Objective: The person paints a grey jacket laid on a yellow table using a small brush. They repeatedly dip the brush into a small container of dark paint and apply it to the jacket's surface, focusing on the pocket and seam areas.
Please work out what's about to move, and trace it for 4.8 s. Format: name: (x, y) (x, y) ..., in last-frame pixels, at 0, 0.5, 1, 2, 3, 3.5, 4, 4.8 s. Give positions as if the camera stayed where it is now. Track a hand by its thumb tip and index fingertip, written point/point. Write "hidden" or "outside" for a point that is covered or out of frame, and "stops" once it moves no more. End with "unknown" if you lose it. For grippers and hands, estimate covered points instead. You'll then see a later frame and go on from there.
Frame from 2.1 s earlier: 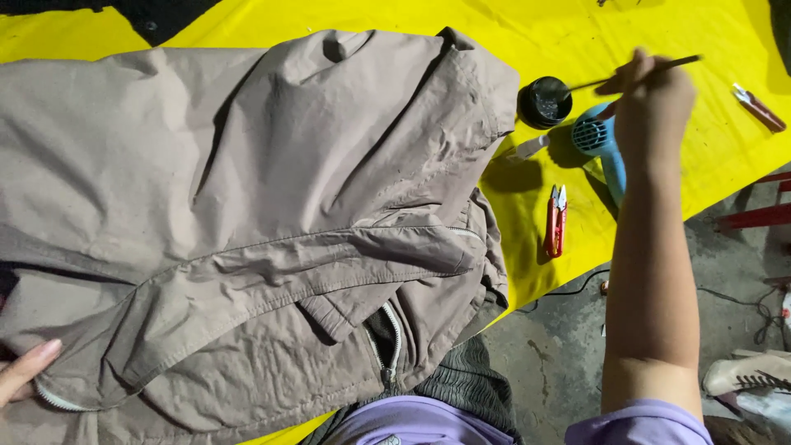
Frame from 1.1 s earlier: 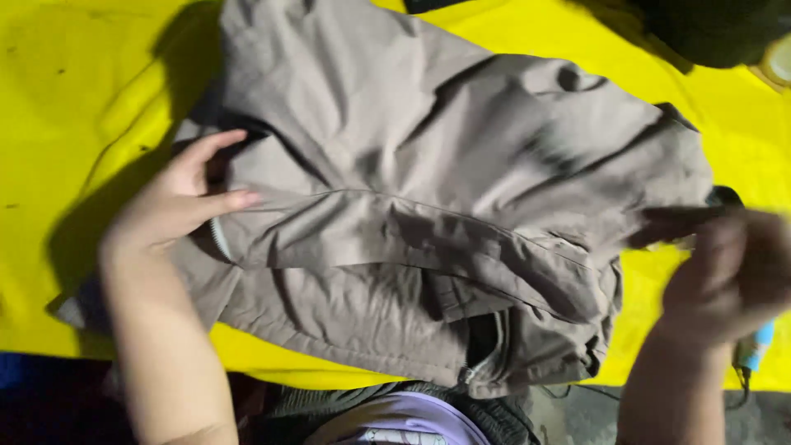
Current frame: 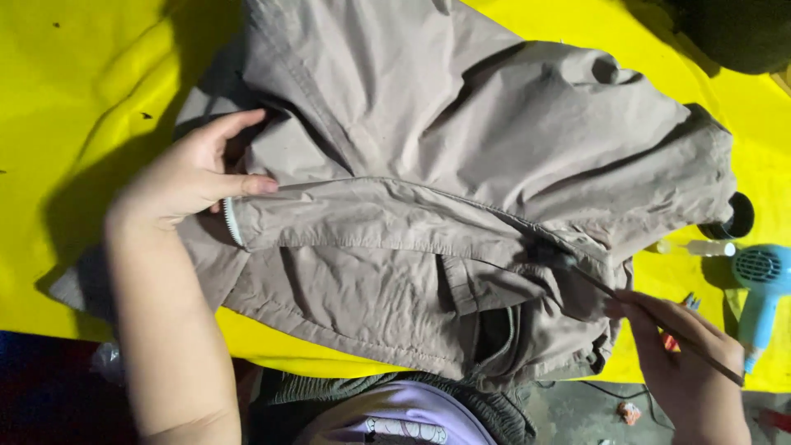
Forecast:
thin dark-handled brush: (637, 310) (611, 320) (420, 237) (339, 258) (546, 307) (574, 284) (483, 279) (615, 333)
grey jacket: (426, 188) (420, 187) (418, 188) (419, 187) (415, 181) (413, 177) (417, 182) (409, 177)
left hand: (270, 189)/(264, 114) (269, 171)/(255, 111) (276, 182)/(256, 121) (277, 179)/(255, 118) (277, 176)/(258, 116) (275, 173)/(259, 117) (267, 166)/(258, 114) (262, 168)/(259, 113)
right hand: (629, 306)/(616, 297) (639, 324)/(629, 306) (413, 247)/(403, 236) (346, 271)/(331, 255) (542, 317)/(527, 290) (574, 287)/(559, 272) (477, 278)/(466, 276) (605, 336)/(610, 319)

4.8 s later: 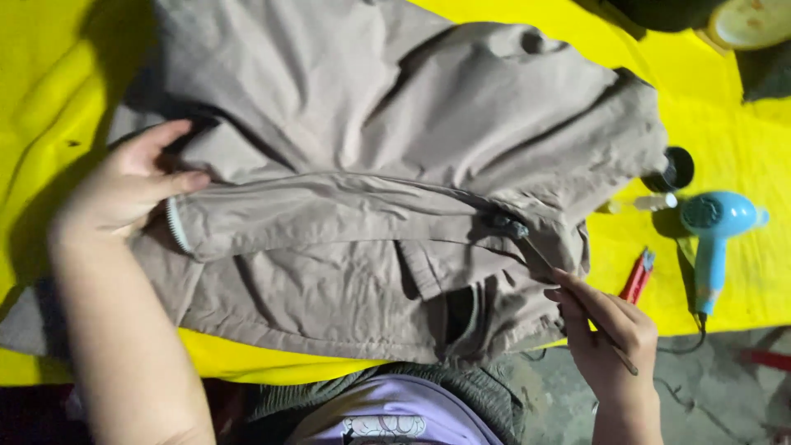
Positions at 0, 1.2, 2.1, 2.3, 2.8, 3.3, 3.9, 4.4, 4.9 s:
thin dark-handled brush: (566, 292) (359, 235) (371, 234) (432, 243) (428, 233) (364, 244) (492, 229) (582, 250) (455, 233)
right hand: (558, 296)/(560, 279) (367, 250)/(358, 231) (370, 240)/(361, 231) (426, 239)/(417, 229) (421, 231)/(416, 227) (369, 247)/(355, 239) (484, 226)/(477, 223) (584, 244)/(573, 239) (465, 247)/(450, 227)

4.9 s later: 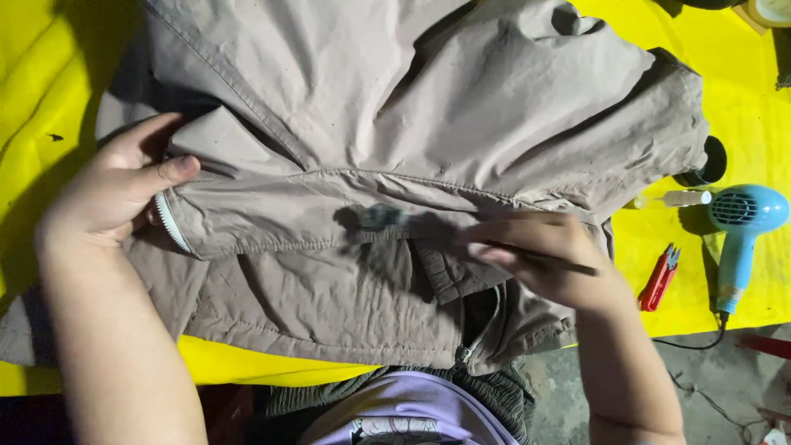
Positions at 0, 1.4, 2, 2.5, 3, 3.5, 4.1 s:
thin dark-handled brush: (482, 242) (659, 315) (691, 321) (561, 308) (337, 229) (588, 278) (392, 289)
grey jacket: (368, 166) (361, 160) (375, 163) (380, 172) (380, 170) (383, 170) (383, 176)
right hand: (494, 259)/(476, 236) (656, 327)/(651, 298) (698, 333)/(694, 313) (574, 329)/(542, 297) (343, 238)/(327, 226) (599, 291)/(593, 275) (405, 317)/(389, 284)

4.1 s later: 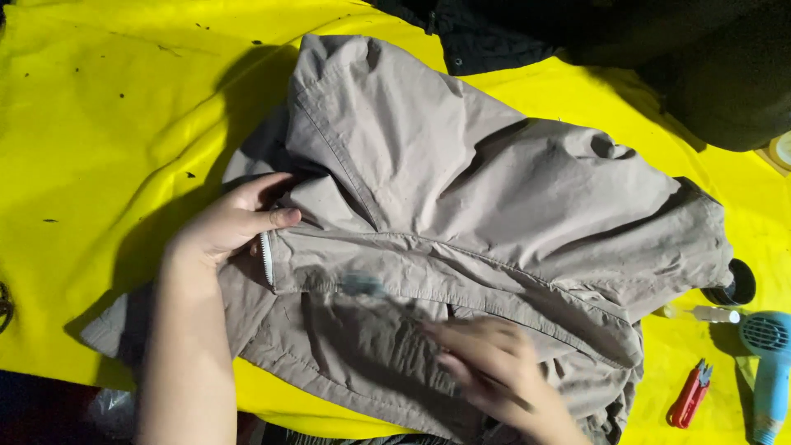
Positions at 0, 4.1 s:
thin dark-handled brush: (436, 336) (709, 305)
small clear spray bottle with white top: (713, 314) (402, 290)
right hand: (445, 363)/(434, 331) (382, 323)/(405, 279)

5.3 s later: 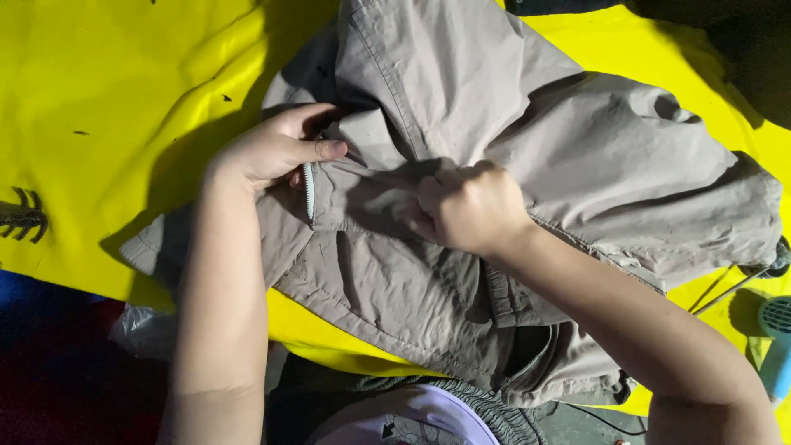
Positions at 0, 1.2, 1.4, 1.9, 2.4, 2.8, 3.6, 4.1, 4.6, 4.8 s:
small clear spray bottle with white top: hidden (508, 236) (540, 254) (619, 297) (697, 340) (696, 346) hidden hidden hidden hidden
right hand: (411, 200)/(436, 197) (496, 230)/(529, 237) (518, 238)/(541, 248) (627, 270)/(644, 299) (680, 318)/(706, 361) (679, 326)/(694, 352) (687, 322)/(698, 359) (640, 316)/(651, 336) (417, 255)/(452, 249) (363, 234)/(399, 226)

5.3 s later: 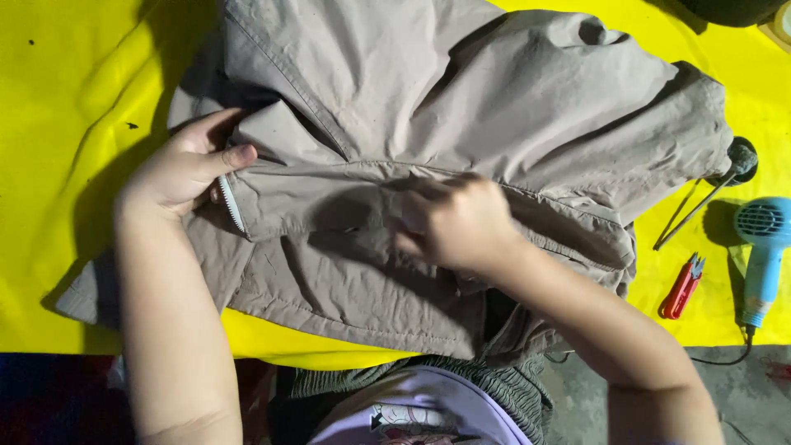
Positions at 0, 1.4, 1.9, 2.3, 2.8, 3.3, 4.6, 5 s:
right hand: (393, 219)/(418, 221) (355, 249)/(368, 223) (376, 250)/(400, 247) (565, 246)/(565, 253) (651, 272)/(660, 307) (545, 233)/(562, 255) (663, 285)/(655, 313) (593, 212)/(597, 237)

